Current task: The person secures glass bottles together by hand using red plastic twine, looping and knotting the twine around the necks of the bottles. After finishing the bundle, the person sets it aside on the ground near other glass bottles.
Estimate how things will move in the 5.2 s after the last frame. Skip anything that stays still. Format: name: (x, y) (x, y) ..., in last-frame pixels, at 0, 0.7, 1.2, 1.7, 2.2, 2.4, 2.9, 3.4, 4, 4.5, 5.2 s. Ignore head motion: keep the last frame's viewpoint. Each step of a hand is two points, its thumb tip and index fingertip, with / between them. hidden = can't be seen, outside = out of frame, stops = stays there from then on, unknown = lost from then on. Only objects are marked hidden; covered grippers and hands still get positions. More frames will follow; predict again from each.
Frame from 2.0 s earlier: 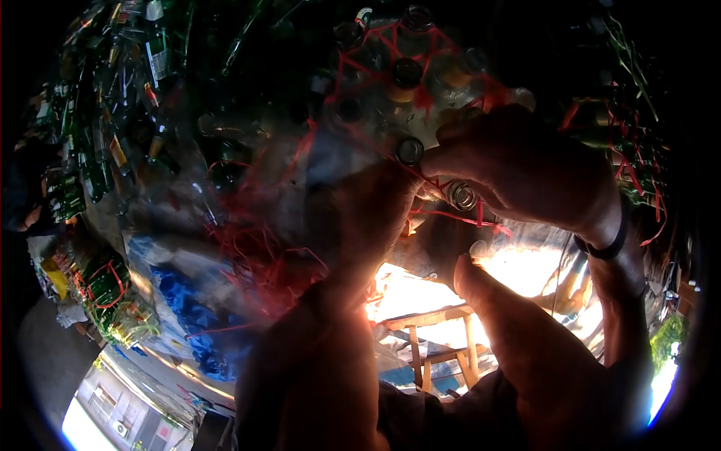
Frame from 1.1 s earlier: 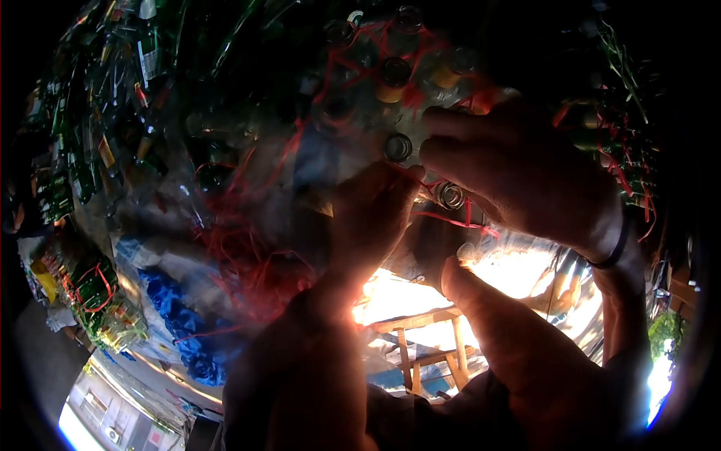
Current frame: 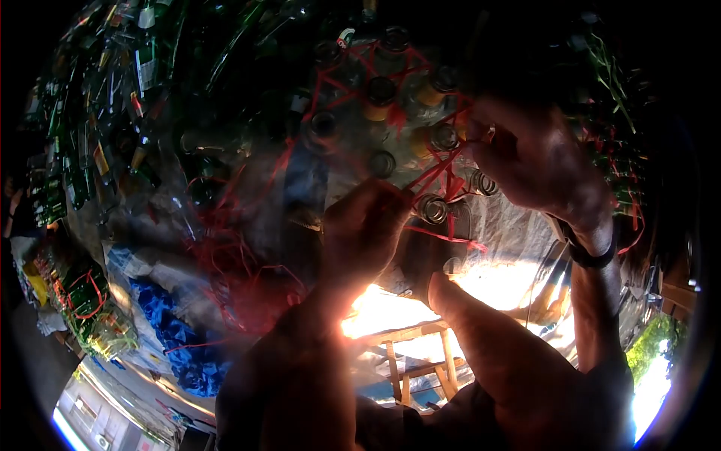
red plastic twine strand: (430, 171) (429, 170) (422, 163) (426, 169) (414, 174) (407, 184) (397, 185) (394, 186) (396, 185) (414, 173) (395, 175)
left hand: (406, 197)/(399, 203) (404, 196)/(408, 185) (394, 195)/(410, 183) (402, 181)/(401, 174) (388, 186)/(391, 205) (372, 193)/(376, 201) (375, 203)/(382, 196) (369, 202)/(373, 191) (366, 205)/(370, 196) (385, 160)/(393, 151) (383, 135)/(377, 137)
right hand: (483, 142)/(487, 138) (470, 117)/(476, 115) (453, 104)/(458, 98) (445, 81)/(450, 83) (453, 124)/(465, 121) (430, 195)/(436, 113) (414, 197)/(424, 123) (420, 187)/(426, 122) (443, 212)/(459, 164) (436, 224)/(438, 190) (440, 229)/(439, 194)

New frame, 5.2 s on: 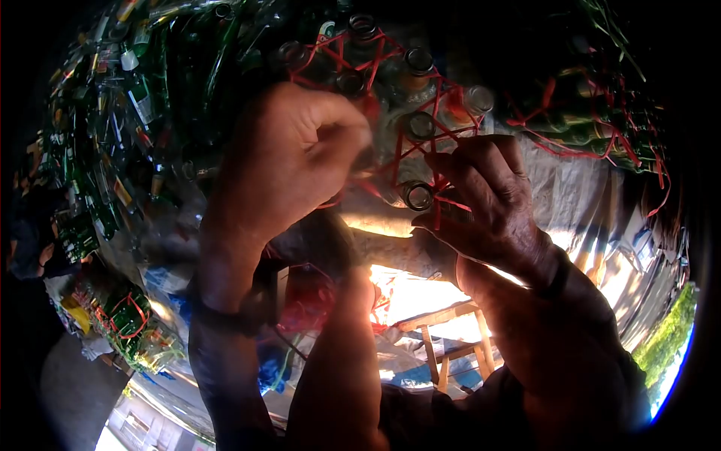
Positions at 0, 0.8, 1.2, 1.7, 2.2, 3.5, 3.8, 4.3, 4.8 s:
red plastic twine strand: (381, 168) (368, 177) (367, 185) (361, 194) (403, 181) (387, 173) (383, 172) (378, 171) (376, 169)
bundle of clear glass bottles: (385, 113) (385, 113) (384, 115) (385, 117) (391, 110) (373, 104) stops
left hand: (361, 130)/(357, 133) (332, 155)/(332, 141) (332, 158)/(326, 148) (333, 165)/(336, 164) (386, 191)/(388, 176) (379, 170)/(384, 175) (379, 174)/(386, 173) (380, 173)/(388, 182) (378, 174)/(385, 173)
right hand: (444, 213)/(432, 179) (451, 199)/(437, 157) (455, 184)/(472, 144) (459, 170)/(465, 144) (486, 101)/(480, 75) (406, 156)/(394, 152) (395, 158)/(385, 159) (398, 155)/(377, 158) (404, 166)/(368, 155)

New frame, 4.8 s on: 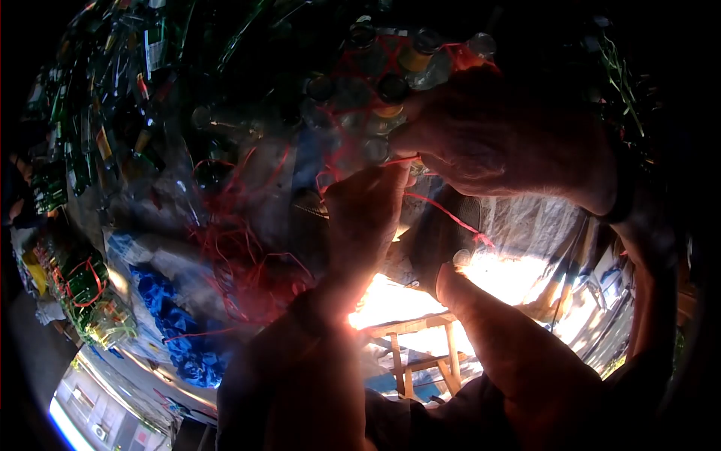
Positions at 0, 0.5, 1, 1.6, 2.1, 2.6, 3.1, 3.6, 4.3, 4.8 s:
red plastic twine strand: (406, 160) (409, 160) (412, 159) (408, 160) (405, 162) (408, 161) (405, 160) (408, 160) (414, 155) (413, 145)
left hand: (401, 167)/(403, 169) (405, 162)/(407, 169) (406, 161)/(412, 169) (404, 160)/(410, 166) (403, 161)/(412, 168) stops
right hand: (442, 161)/(414, 142) (456, 147)/(406, 128) (449, 136)/(399, 118) (432, 143)/(389, 136) (432, 138)/(429, 139) (426, 132)/(417, 140) (424, 150)/(417, 141) (404, 148)/(406, 140) (446, 109)/(415, 81) (429, 99)/(390, 64)

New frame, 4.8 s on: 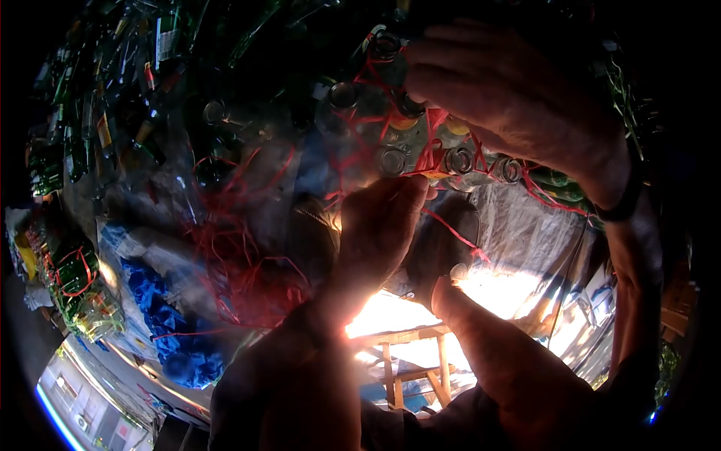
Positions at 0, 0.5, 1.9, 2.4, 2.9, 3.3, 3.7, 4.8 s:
red plastic twine strand: (428, 160) (426, 149) (409, 165) (402, 175) (401, 185) (400, 188) (403, 191) (423, 205)
left hand: (419, 176)/(425, 183) (420, 173)/(431, 186) (398, 199)/(408, 205) (389, 203)/(398, 201) (384, 204)/(393, 219) (382, 213)/(393, 224) (379, 214)/(390, 226) (372, 221)/(390, 220)
right hand: (449, 116)/(417, 79) (435, 99)/(393, 62) (416, 100)/(414, 76) (442, 153)/(413, 93) (441, 161)/(419, 87) (451, 161)/(422, 88) (455, 182)/(442, 126) (409, 243)/(408, 231)

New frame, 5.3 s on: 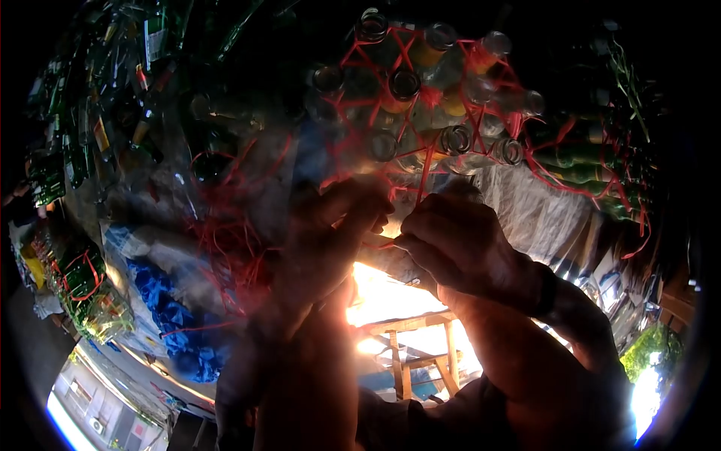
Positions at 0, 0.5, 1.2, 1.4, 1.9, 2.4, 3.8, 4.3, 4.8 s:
red plastic twine strand: (421, 187) (415, 196) (412, 193) (405, 190) (411, 185) (413, 187) (407, 221) (373, 237) (336, 258)
left hand: (373, 202)/(384, 210) (384, 210)/(396, 217) (392, 217)/(401, 224) (389, 205)/(390, 223) (387, 208)/(384, 231) (390, 209)/(392, 228) (282, 285)/(294, 267) (246, 330)/(258, 313) (249, 307)/(262, 284)
right hand: (412, 244)/(414, 235) (394, 259)/(399, 252) (397, 248)/(397, 245) (404, 261)/(398, 249) (428, 97)/(441, 95) (436, 102)/(441, 103) (399, 270)/(386, 239) (377, 283)/(363, 250) (378, 264)/(379, 246)

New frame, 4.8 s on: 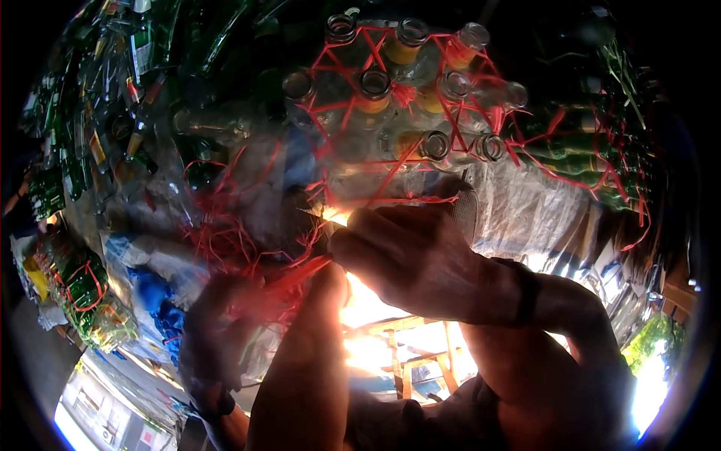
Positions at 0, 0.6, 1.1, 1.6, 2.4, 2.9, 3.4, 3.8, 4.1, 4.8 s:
red plastic twine strand: (321, 262) (402, 169) (402, 160) (396, 141) (394, 132) (395, 156) (399, 162) (394, 162) (395, 158) (384, 160)
left hand: (241, 312)/(253, 289) (400, 192)/(406, 190) (384, 175)/(387, 174) (371, 120)/(370, 113) (364, 121)/(367, 112) (371, 170)/(381, 161) (377, 190)/(391, 173) (396, 181)/(395, 170) (395, 171)/(395, 172) (389, 157)/(388, 172)
right hand: (361, 266)/(359, 249) (362, 272)/(353, 256) (460, 159)/(456, 130) (441, 157)/(448, 127) (428, 157)/(430, 129) (428, 158)/(428, 125) (426, 156)/(428, 125) (427, 156)/(425, 122) (426, 153)/(416, 133) (434, 153)/(404, 145)

